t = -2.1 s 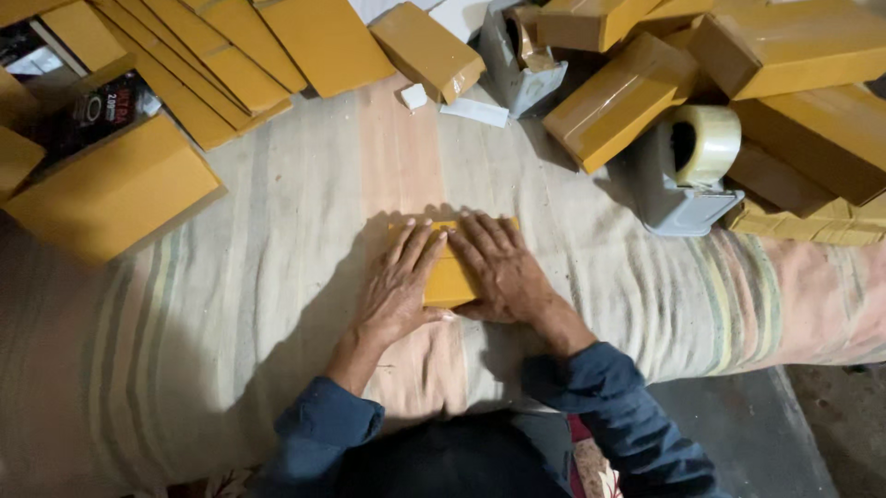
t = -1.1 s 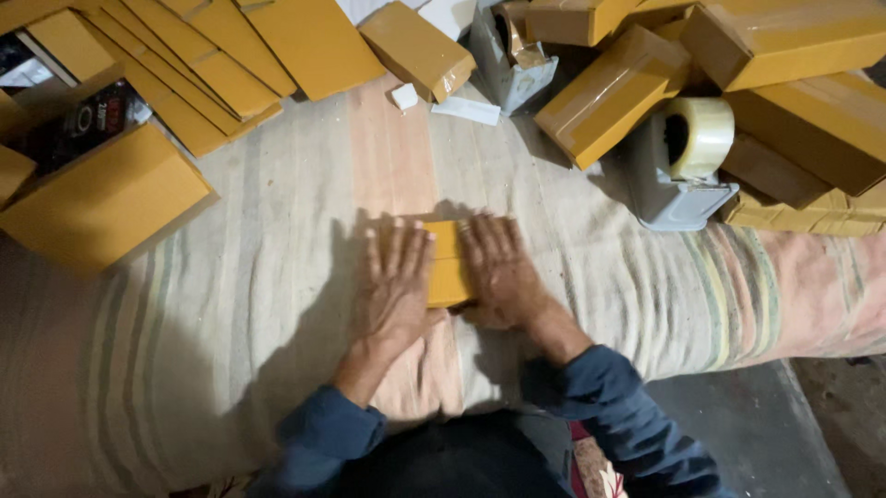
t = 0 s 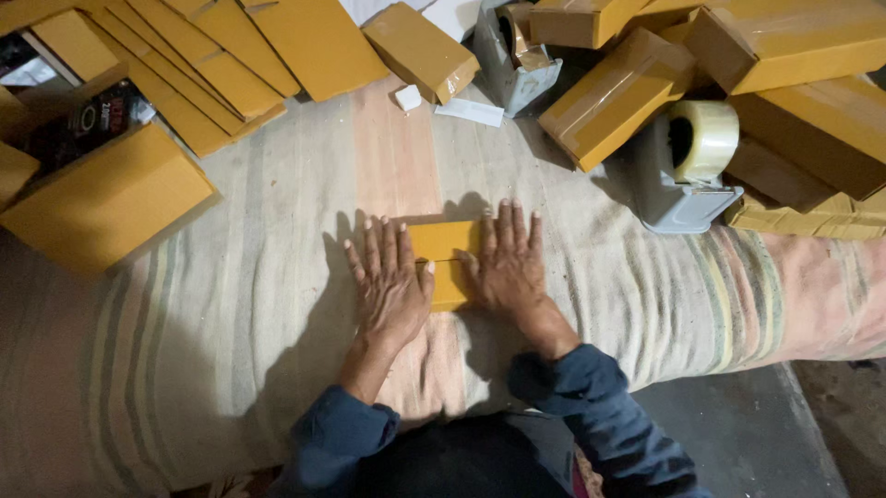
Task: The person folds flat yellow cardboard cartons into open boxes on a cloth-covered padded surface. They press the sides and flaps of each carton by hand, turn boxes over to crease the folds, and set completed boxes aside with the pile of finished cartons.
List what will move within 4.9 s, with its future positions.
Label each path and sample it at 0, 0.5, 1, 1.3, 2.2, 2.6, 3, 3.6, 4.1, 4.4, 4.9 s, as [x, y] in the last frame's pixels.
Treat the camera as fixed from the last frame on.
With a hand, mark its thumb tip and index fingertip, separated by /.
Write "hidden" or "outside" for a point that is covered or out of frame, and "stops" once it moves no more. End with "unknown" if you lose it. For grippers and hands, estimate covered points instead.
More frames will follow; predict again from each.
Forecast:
left hand: [428, 266]/[399, 226] [437, 224]/[424, 226] [437, 222]/[424, 221] [434, 227]/[423, 228] [442, 228]/[437, 224] [442, 227]/[435, 225] [455, 230]/[450, 225] [456, 224]/[448, 221] [440, 226]/[434, 219] [446, 219]/[431, 224] [446, 226]/[441, 221]
right hand: [459, 251]/[484, 208] [448, 224]/[461, 228] [447, 229]/[458, 227] [455, 224]/[464, 225] [447, 226]/[458, 221] [453, 226]/[465, 224] [475, 212]/[485, 221] [465, 221]/[476, 222] [446, 226]/[454, 221] [460, 220]/[477, 220] [455, 218]/[466, 222]

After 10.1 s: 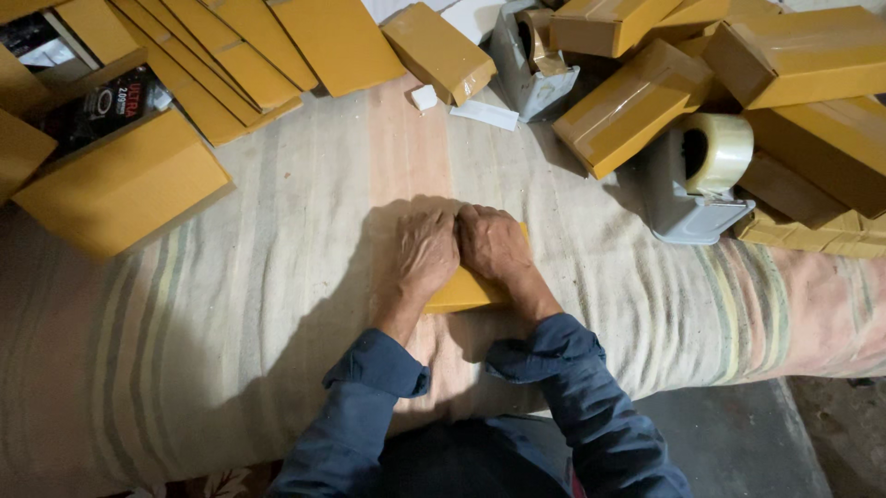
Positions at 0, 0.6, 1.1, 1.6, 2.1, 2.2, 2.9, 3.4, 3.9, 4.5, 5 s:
left hand: [452, 228]/[450, 217] [452, 216]/[435, 226] [462, 253]/[451, 210] [458, 313]/[444, 242] [446, 310]/[433, 242] [446, 307]/[426, 243] [438, 271]/[413, 230] [446, 258]/[423, 220] [446, 241]/[420, 208] [444, 234]/[418, 203] [447, 238]/[425, 202]
right hand: [459, 226]/[466, 220] [479, 222]/[494, 226] [461, 303]/[482, 223] [473, 316]/[476, 225] [484, 312]/[476, 239] [488, 305]/[481, 240] [469, 263]/[487, 219] [458, 253]/[480, 210] [456, 238]/[477, 203] stops

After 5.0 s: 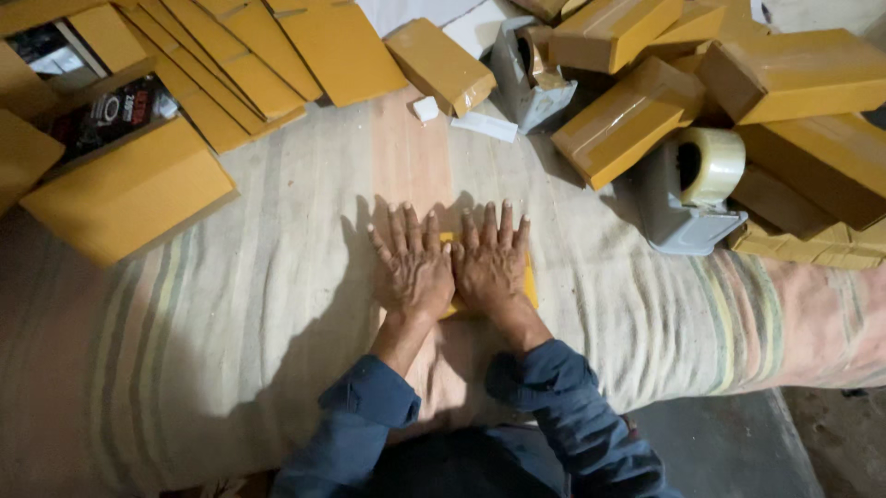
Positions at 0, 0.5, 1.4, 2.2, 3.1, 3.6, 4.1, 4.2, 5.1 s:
left hand: [447, 246]/[424, 211] [444, 249]/[420, 216] [436, 254]/[397, 217] [440, 256]/[403, 220] [424, 250]/[411, 223] [435, 255]/[412, 226] [423, 251]/[411, 223] [421, 253]/[409, 224] [439, 253]/[402, 217]
right hand: [455, 247]/[471, 212] [453, 250]/[468, 214] [468, 252]/[503, 214] [467, 259]/[509, 219] [486, 246]/[505, 216] [480, 248]/[506, 220] [449, 247]/[475, 208] [434, 253]/[458, 217] [499, 248]/[529, 216]

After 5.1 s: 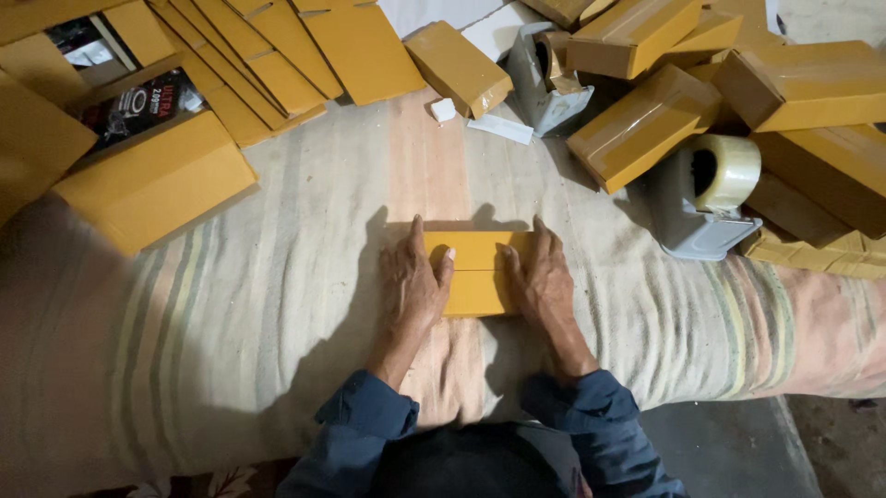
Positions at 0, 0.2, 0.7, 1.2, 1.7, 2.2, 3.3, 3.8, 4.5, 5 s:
small yellow cardboard box: [476, 273] [484, 275] [487, 283] [468, 251] hidden hidden hidden hidden hidden hidden
yellow cardboard carton: [357, 44] [357, 44] [357, 44] [357, 44] [357, 44] [357, 44] [447, 235] [463, 239] [461, 236] [473, 238]
left hand: [450, 252]/[414, 216] [451, 260]/[415, 219] [450, 278]/[408, 237] [405, 254]/[386, 214] [225, 54]/[209, 38] [351, 116]/[361, 128] [330, 231]/[337, 243] [333, 231]/[349, 214] [406, 245]/[368, 204] [443, 265]/[411, 247]
right hand: [509, 249]/[540, 219] [515, 257]/[551, 221] [543, 266]/[552, 237] [567, 264]/[543, 243] [519, 281]/[513, 265] [474, 319]/[488, 285] [506, 275]/[548, 237] [571, 246]/[551, 225] [542, 221]/[541, 196] [489, 266]/[529, 220]

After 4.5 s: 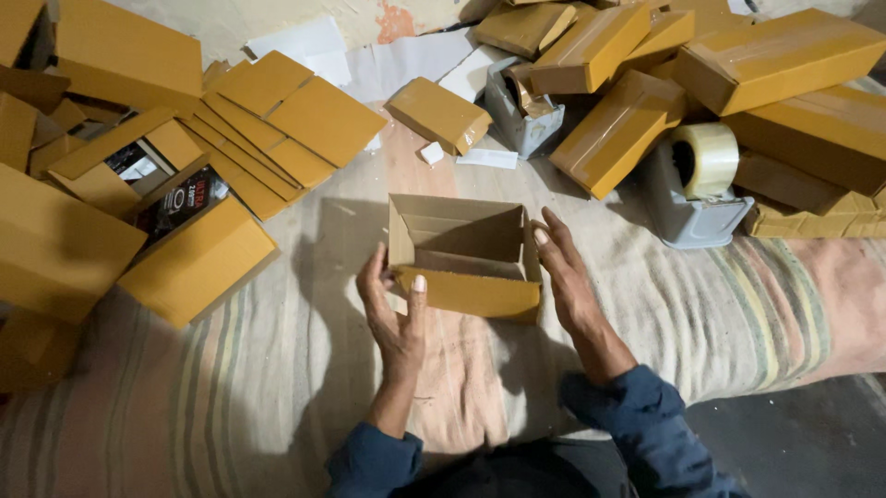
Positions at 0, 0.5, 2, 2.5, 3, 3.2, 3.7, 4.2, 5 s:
yellow cardboard carton: [464, 263] [469, 263] [480, 268] [483, 263] [475, 263] [475, 269] [473, 267] [471, 268] [462, 276]
left hand: [417, 280]/[378, 248] [455, 292]/[423, 281] [465, 302]/[459, 258] [473, 312]/[457, 223] [464, 307]/[466, 264] [442, 271]/[439, 244] [455, 284]/[457, 258] [453, 284]/[455, 258] [441, 279]/[441, 250]
right hand: [544, 236]/[543, 211] [498, 287]/[527, 237] [528, 274]/[547, 235] [539, 275]/[557, 241] [517, 278]/[526, 250] [523, 256]/[531, 241] [519, 268]/[531, 221] [488, 258]/[497, 204] [460, 259]/[479, 228]

